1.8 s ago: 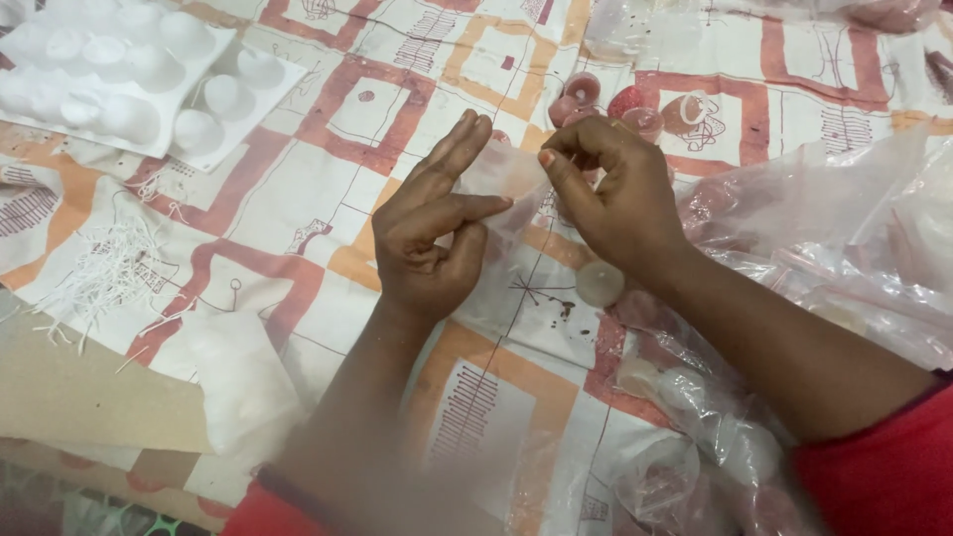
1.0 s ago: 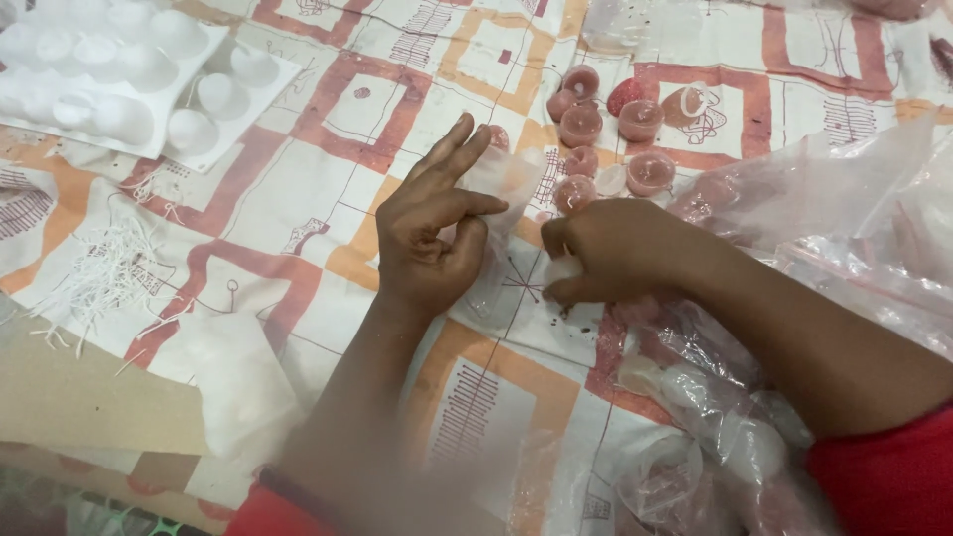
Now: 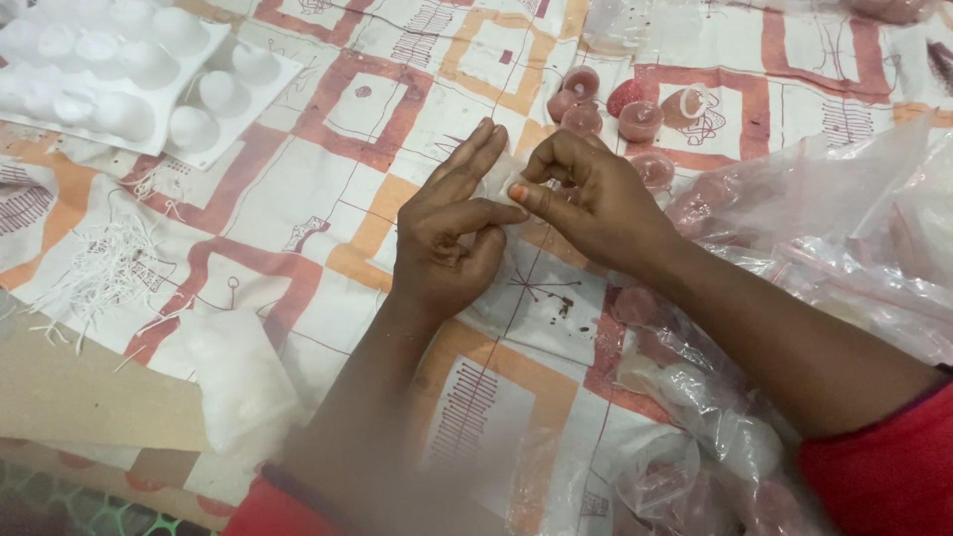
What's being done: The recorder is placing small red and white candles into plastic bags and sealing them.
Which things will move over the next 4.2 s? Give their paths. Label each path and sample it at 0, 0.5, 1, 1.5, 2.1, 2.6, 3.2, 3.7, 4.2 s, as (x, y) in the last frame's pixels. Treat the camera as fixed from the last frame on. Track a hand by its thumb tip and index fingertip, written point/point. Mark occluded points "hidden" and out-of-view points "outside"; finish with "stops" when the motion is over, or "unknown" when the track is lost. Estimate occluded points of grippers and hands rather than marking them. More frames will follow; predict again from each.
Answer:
clear plastic zip bag: (499, 253) (495, 244) (499, 227) (497, 222) (499, 231) (495, 221) (495, 222) (496, 188) (508, 223)
large cream-white candle: (512, 189) hidden hidden hidden hidden hidden hidden hidden (468, 247)
large red candle: (652, 171) (652, 171) (652, 171) (599, 163) (548, 155) (583, 167) (632, 184) stops
left hand: (490, 222)/(522, 215) (453, 207)/(473, 190) (441, 205)/(458, 188) (444, 213)/(457, 201) (455, 216)/(472, 200) (448, 213)/(466, 195) (451, 216)/(471, 199) (461, 184)/(457, 159) (461, 177)/(482, 198)
right hand: (515, 195)/(539, 183) (524, 220)/(523, 205) (543, 187)/(533, 183) (578, 161)/(564, 148) (535, 190)/(554, 142) (573, 195)/(568, 153) (508, 253)/(522, 231) (544, 169)/(544, 167) (552, 169)/(567, 150)

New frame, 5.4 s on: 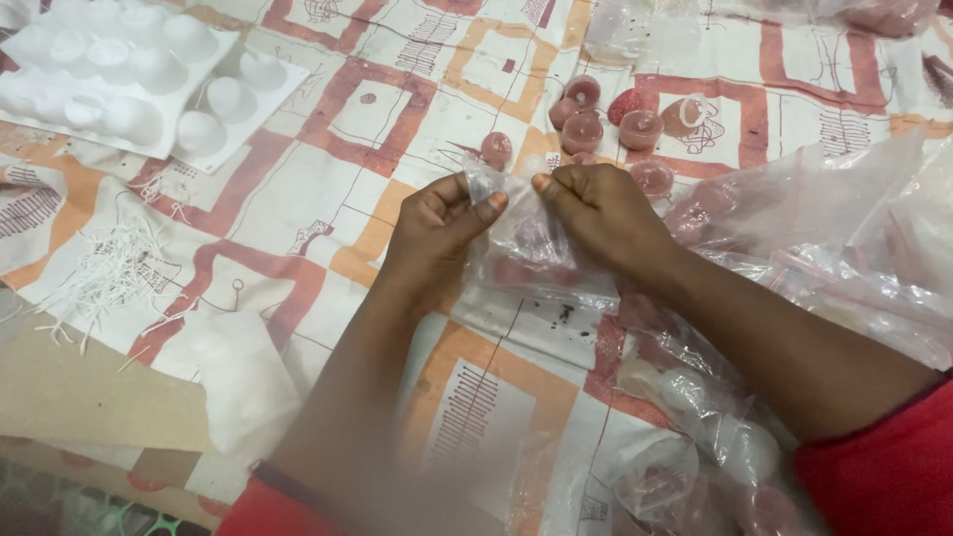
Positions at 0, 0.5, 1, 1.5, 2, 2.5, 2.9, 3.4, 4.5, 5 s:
clear plastic zip bag: (524, 246) (528, 274) (537, 295) (580, 317) (639, 349) (621, 366) (690, 382) stops
clear plastic zip bag: hidden hidden hidden hidden hidden hidden hidden (635, 229) (620, 269) (615, 274)
large cream-white candle: hidden (496, 246) (504, 261) (558, 250) (633, 299) (634, 325) (704, 331) stops
left hand: (496, 194)/(496, 195) (494, 196)/(486, 209) (530, 218)/(524, 207) (579, 266)/(567, 176) (618, 325)/(641, 256) (610, 333)/(627, 299) (607, 252)/(609, 224) (548, 156)/(603, 174) (610, 238)/(592, 217) (606, 239)/(605, 229)
right hand: (535, 186)/(553, 228) (512, 261)/(504, 189) (522, 286)/(522, 237) (563, 299)/(566, 211) (619, 329)/(680, 276) (629, 487)/(617, 427) (579, 440)/(539, 407) (651, 250)/(665, 259) (641, 237)/(620, 219) (629, 249)/(636, 254)

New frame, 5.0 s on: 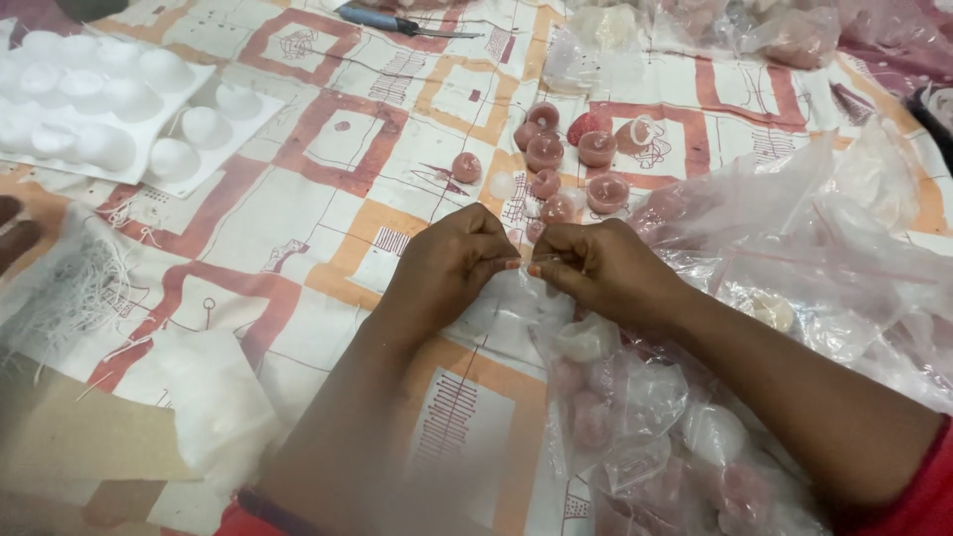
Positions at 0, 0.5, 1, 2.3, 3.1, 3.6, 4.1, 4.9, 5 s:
clear plastic zip bag: (524, 298) (513, 315) (503, 302) (508, 274) (506, 251) (503, 235) (497, 236) stops
small red candle: (545, 185) (545, 185) (545, 185) (545, 185) (526, 201) (527, 191) (503, 221) (483, 245) (483, 246)
left hand: (513, 267)/(512, 257) (493, 276)/(501, 269) (475, 257)/(496, 259) (491, 251)/(498, 248) (487, 251)/(494, 245) (483, 245)/(493, 240) (485, 235)/(498, 223) (456, 233)/(470, 221) (459, 232)/(474, 222)
right hand: (533, 274)/(541, 278) (539, 275)/(549, 280) (586, 192)/(587, 180) (551, 190)/(541, 182) (538, 220)/(528, 197) (523, 208)/(528, 179) (516, 216)/(509, 205) (505, 214)/(487, 162) (507, 212)/(489, 169)

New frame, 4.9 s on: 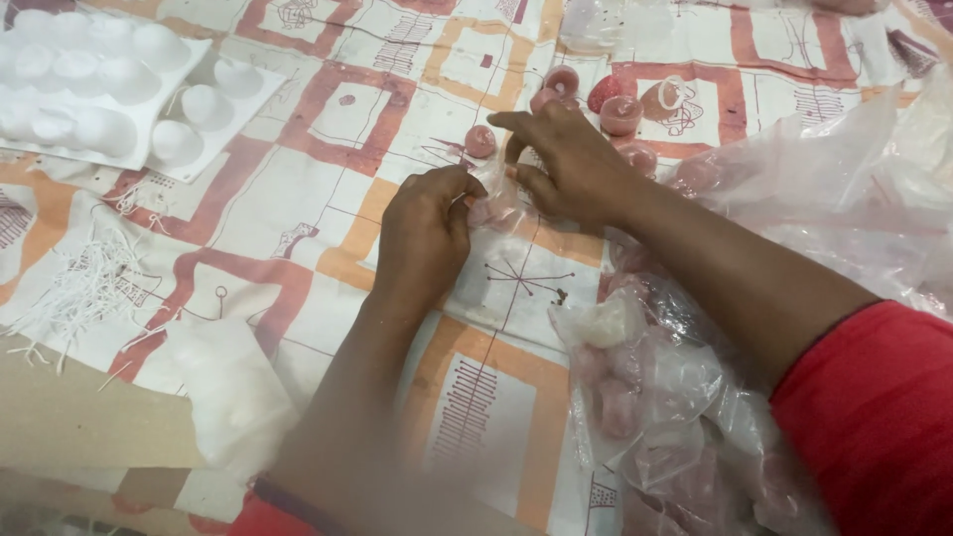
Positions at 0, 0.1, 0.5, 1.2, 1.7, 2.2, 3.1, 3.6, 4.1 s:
large red candle: (637, 158) (637, 158) (637, 158) (637, 158) (637, 158) (600, 157) hidden hidden hidden
small red candle: (481, 213) (483, 214) (488, 215) (480, 226) (487, 227) (486, 223) (480, 237) stops
small white candle: (509, 158) (509, 158) (522, 132) (509, 218) (513, 213) (508, 208) (501, 221) stops
small white candle: hidden hidden hidden hidden hidden hidden (555, 174) (502, 161) (501, 197)
left hand: (462, 203)/(476, 190) (465, 203)/(480, 190) (472, 200)/(487, 187) (464, 167)/(476, 159) (474, 193)/(482, 181) (478, 193)/(484, 184) (473, 193)/(482, 179) (474, 198)/(484, 181) (469, 197)/(476, 187)
right hand: (515, 181)/(493, 125) (516, 178)/(496, 133) (521, 149)/(531, 127) (504, 166)/(524, 153) (645, 161)/(672, 142) (629, 163)/(620, 139) (578, 182)/(564, 168) (524, 178)/(510, 163) (528, 171)/(510, 173)

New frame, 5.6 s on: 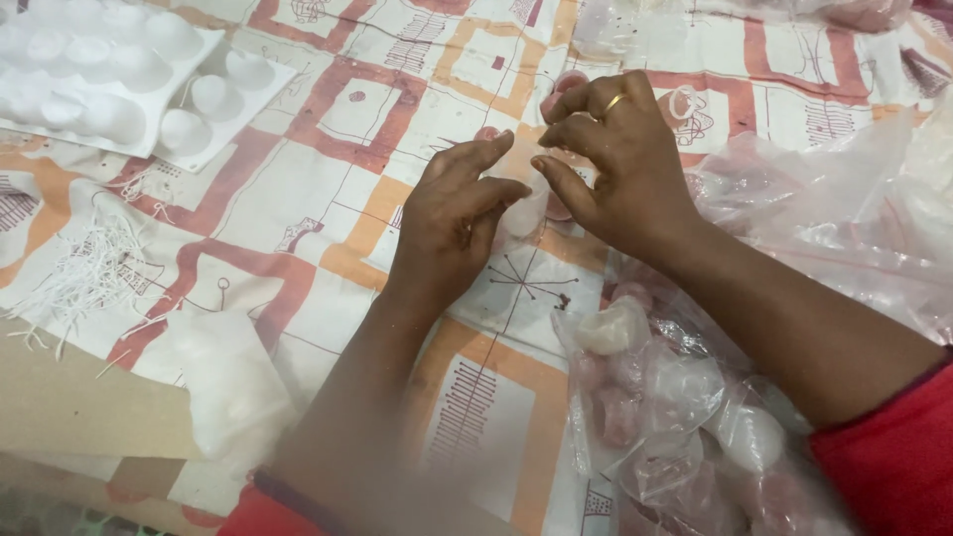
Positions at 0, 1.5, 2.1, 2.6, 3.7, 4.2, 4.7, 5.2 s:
clear plastic zip bag: (521, 211) (530, 222) stops
small white candle: (521, 222) (541, 251) stops
left hand: (503, 199)/(519, 188) (505, 189)/(503, 179) (510, 191)/(508, 188) (516, 196)/(510, 189) (511, 195)/(507, 183) (511, 200)/(510, 192) (519, 201)/(513, 199) (509, 193)/(501, 187)
right hand: (539, 164)/(547, 146) (552, 190)/(570, 195) (544, 192)/(557, 188) (538, 199)/(546, 190) (543, 194)/(549, 182) (542, 201)/(553, 189) (542, 203)/(554, 187) (542, 201)/(559, 184)

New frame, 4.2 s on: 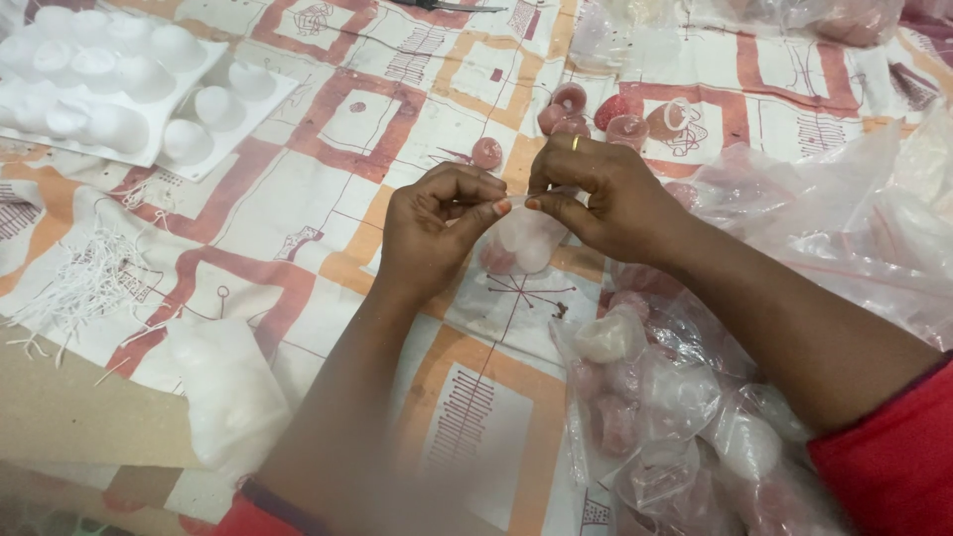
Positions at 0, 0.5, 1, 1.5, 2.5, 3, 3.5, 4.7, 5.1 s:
right hand: (533, 206)/(544, 195) (533, 208)/(544, 192) (533, 206)/(550, 190) (543, 199)/(565, 190) (540, 205)/(555, 198) (536, 207)/(551, 197) (530, 213)/(539, 202) (538, 207)/(557, 198) (539, 206)/(563, 197)

